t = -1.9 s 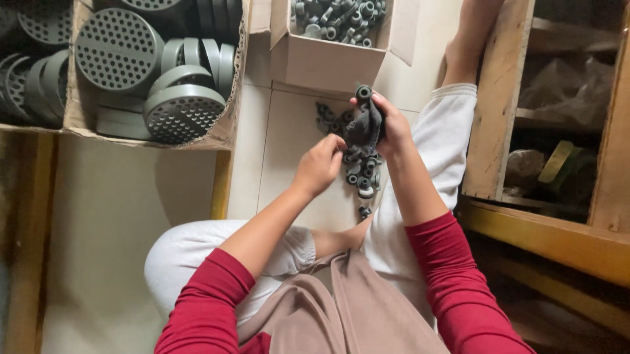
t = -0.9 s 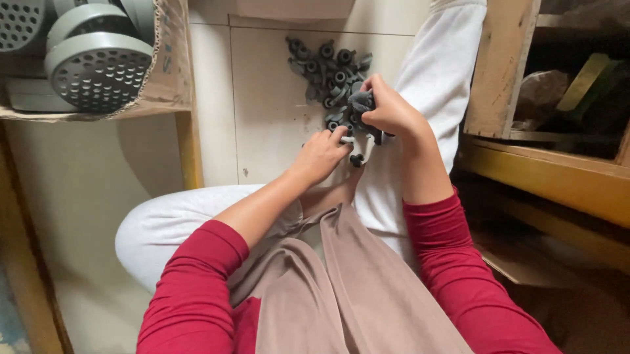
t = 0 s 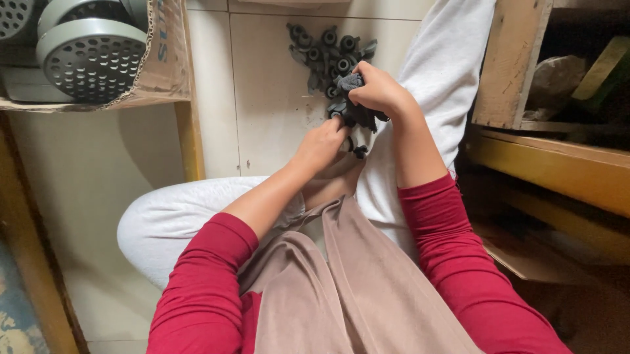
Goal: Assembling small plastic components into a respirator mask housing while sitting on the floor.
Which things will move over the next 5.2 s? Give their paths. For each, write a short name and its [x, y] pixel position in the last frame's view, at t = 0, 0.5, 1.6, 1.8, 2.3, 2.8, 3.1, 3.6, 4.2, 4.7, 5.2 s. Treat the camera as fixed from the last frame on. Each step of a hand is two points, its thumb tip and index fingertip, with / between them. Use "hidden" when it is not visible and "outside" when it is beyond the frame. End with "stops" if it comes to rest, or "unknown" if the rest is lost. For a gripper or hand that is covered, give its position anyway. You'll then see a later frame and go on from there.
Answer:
dark grey cloth: [356, 100] [332, 76] [328, 71] [322, 78] [338, 74] [331, 94] [330, 76] [332, 83] [334, 80] [339, 79] [336, 91]
white plastic fitting with black ring: [348, 145] [308, 73] [308, 85] [306, 92] [303, 75] [316, 87] [311, 67] [311, 66] [310, 65] [309, 72] [306, 71]
left hand: [337, 152]/[344, 135] [301, 92]/[307, 58] [318, 80]/[320, 84] [311, 79]/[317, 89] [307, 78]/[300, 61] [322, 98]/[320, 57] [302, 75]/[304, 63] [318, 81]/[299, 43] [301, 67]/[311, 46] [311, 75]/[307, 52] [312, 81]/[306, 52]
right hand: [358, 99]/[354, 84] [335, 61]/[325, 40] [328, 65]/[322, 61] [320, 76]/[316, 65] [353, 45]/[338, 43] [327, 60]/[317, 56] [333, 56]/[330, 43] [336, 52]/[328, 51] [339, 57]/[340, 45] [329, 73]/[330, 59] [328, 71]/[327, 64]

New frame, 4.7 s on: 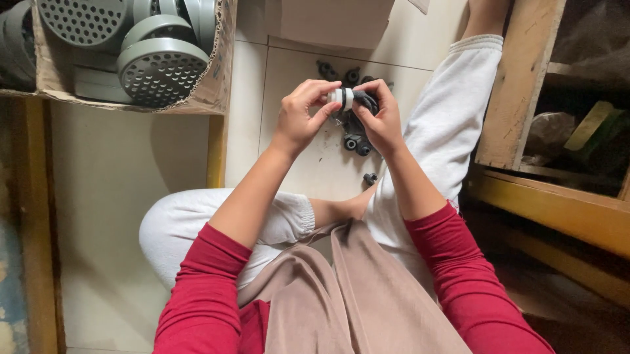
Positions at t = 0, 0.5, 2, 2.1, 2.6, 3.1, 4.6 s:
dark grey cloth: [362, 108] [358, 118] [365, 108] [366, 107] [363, 106] [358, 109] [381, 17]
left hand: [340, 102]/[339, 82] [340, 107]/[338, 83] [336, 98]/[335, 72] [337, 104]/[337, 79] [341, 104]/[334, 84] [342, 110]/[338, 84] [371, 198]/[376, 188]
right hand: [354, 102]/[356, 91] [353, 101]/[353, 94] [370, 88]/[367, 78] [362, 97]/[363, 66] [342, 108]/[345, 81] [343, 108]/[349, 94] outside

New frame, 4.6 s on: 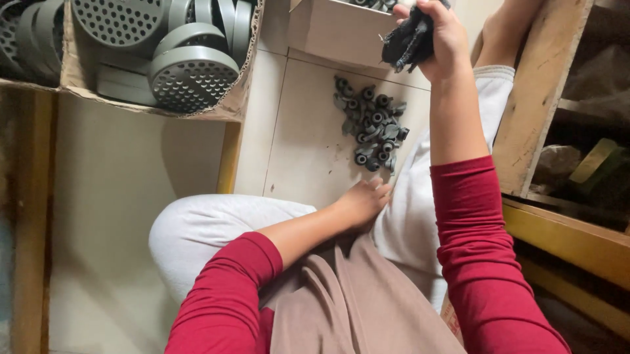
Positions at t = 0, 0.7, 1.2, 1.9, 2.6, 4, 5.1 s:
dark grey cloth: [408, 41] [390, 150] [371, 163] [363, 159] [357, 158] [358, 156] [365, 155]
small grey plastic valve part: hidden [369, 182] [363, 151] [354, 153] [349, 149] [354, 136] [359, 140]
left hand: [380, 212]/[384, 203] [370, 189]/[372, 177] [370, 162]/[368, 145] [356, 158]/[350, 151] [348, 138]/[346, 137] [357, 149]/[355, 128] [369, 151]/[357, 135]
right hand: [420, 3]/[421, 8] [387, 154]/[383, 132] [378, 153]/[370, 133] [376, 144]/[357, 141] [362, 147]/[354, 124] [364, 134]/[364, 118] [375, 137]/[368, 136]

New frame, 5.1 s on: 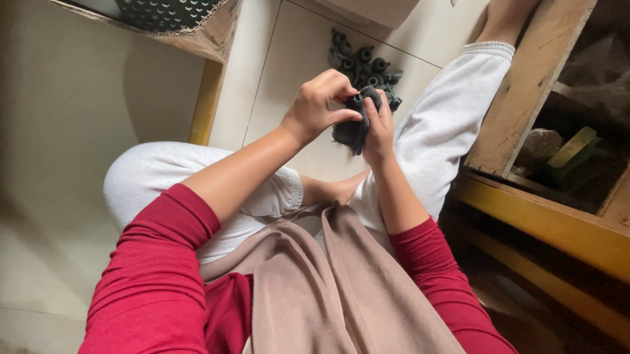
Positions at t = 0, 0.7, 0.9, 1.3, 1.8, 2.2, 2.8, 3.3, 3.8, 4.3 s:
dark grey cloth: [356, 120] [355, 111] [356, 115] [349, 117] [362, 116] [366, 110] [365, 110] [367, 102] [381, 109] [368, 111]
small grey plastic valve part: [353, 101] [348, 100] [350, 103] [344, 104] [349, 98] [348, 94] [344, 93] [350, 89] [359, 93] [356, 101]
left hand: [363, 113]/[353, 94] [351, 88]/[344, 104] [355, 100]/[351, 109] [351, 91]/[338, 112] [355, 103]/[348, 93] [354, 109]/[343, 87] [352, 98]/[340, 88] [351, 94]/[348, 84] [354, 108]/[356, 63] [353, 118]/[361, 85]
right hand: [369, 101]/[362, 100] [363, 101]/[355, 96] [360, 99]/[354, 97] [351, 107]/[356, 101] [370, 93]/[372, 94] [364, 100]/[371, 93] [347, 106]/[355, 98] [358, 98]/[361, 88] [386, 107]/[381, 97] [368, 99]/[372, 94]

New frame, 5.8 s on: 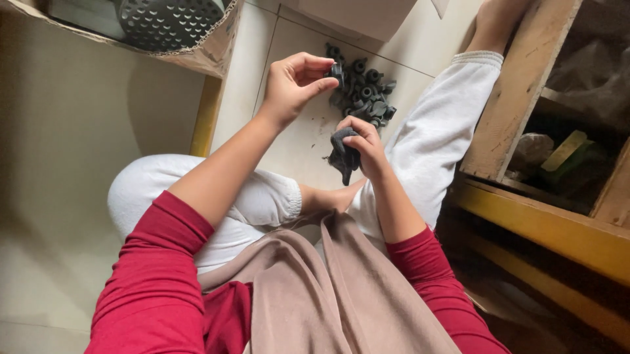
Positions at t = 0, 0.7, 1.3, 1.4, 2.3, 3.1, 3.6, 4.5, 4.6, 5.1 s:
dark grey cloth: [344, 152] [352, 140] outside [426, 16] [393, 122] [361, 123] [363, 111] [366, 121] [354, 124] [366, 113]
small grey plastic valve part: [337, 74] [356, 107] hidden hidden hidden hidden hidden hidden hidden hidden
small grey plastic valve part: hidden hidden [355, 142] [355, 142] hidden [356, 109] [348, 115] [360, 112] [354, 108] [345, 104]
left hand: [337, 84]/[332, 66] [357, 115]/[352, 100] [331, 124]/[338, 121] [330, 133]/[338, 126] [371, 153]/[370, 154] [352, 121]/[352, 102] [353, 124]/[351, 104] [363, 119]/[361, 106] [353, 114]/[352, 101] [348, 113]/[345, 99]
right hand: [343, 139]/[340, 138] [358, 110]/[347, 93] outside outside [390, 129]/[397, 107] [368, 114]/[369, 87] [363, 109]/[365, 94] [378, 99]/[375, 94] [377, 100]/[365, 91] [362, 109]/[378, 107]

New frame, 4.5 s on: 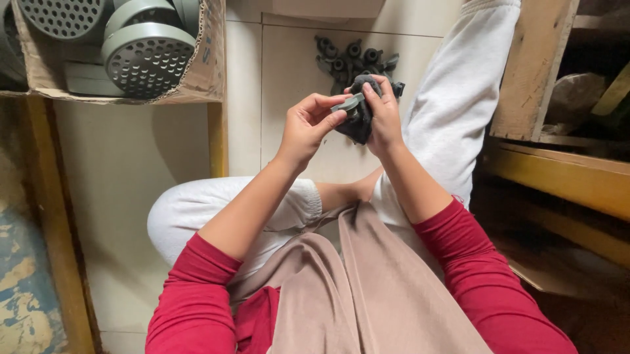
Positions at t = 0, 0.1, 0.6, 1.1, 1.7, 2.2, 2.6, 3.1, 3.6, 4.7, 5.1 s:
dark grey cloth: [360, 110] [348, 117] [356, 103] [370, 103] [351, 111] [357, 103] [347, 101] [354, 107] [352, 106] [365, 93] [355, 109]
small grey plastic valve part: [348, 104] [341, 102] [331, 99] [322, 92] [333, 104] [339, 110] [326, 110] [335, 117] [331, 108] [335, 100] [338, 109]
left hand: [348, 112]/[345, 99] [339, 109]/[336, 96] [337, 108]/[333, 93] [321, 96]/[318, 88] [323, 97]/[330, 86] [344, 116]/[341, 99] [339, 117]/[332, 99] [339, 120]/[336, 98] [340, 117]/[327, 83] [330, 104]/[330, 84] [338, 116]/[340, 101]
right hand: [367, 85]/[364, 80] [365, 87]/[352, 80] [350, 100]/[368, 94] [349, 99]/[369, 97] [335, 112]/[341, 98] [363, 86]/[356, 85] [340, 102]/[348, 65] [355, 87]/[350, 76] [344, 89]/[345, 77] [361, 94]/[369, 65] [353, 112]/[340, 102]

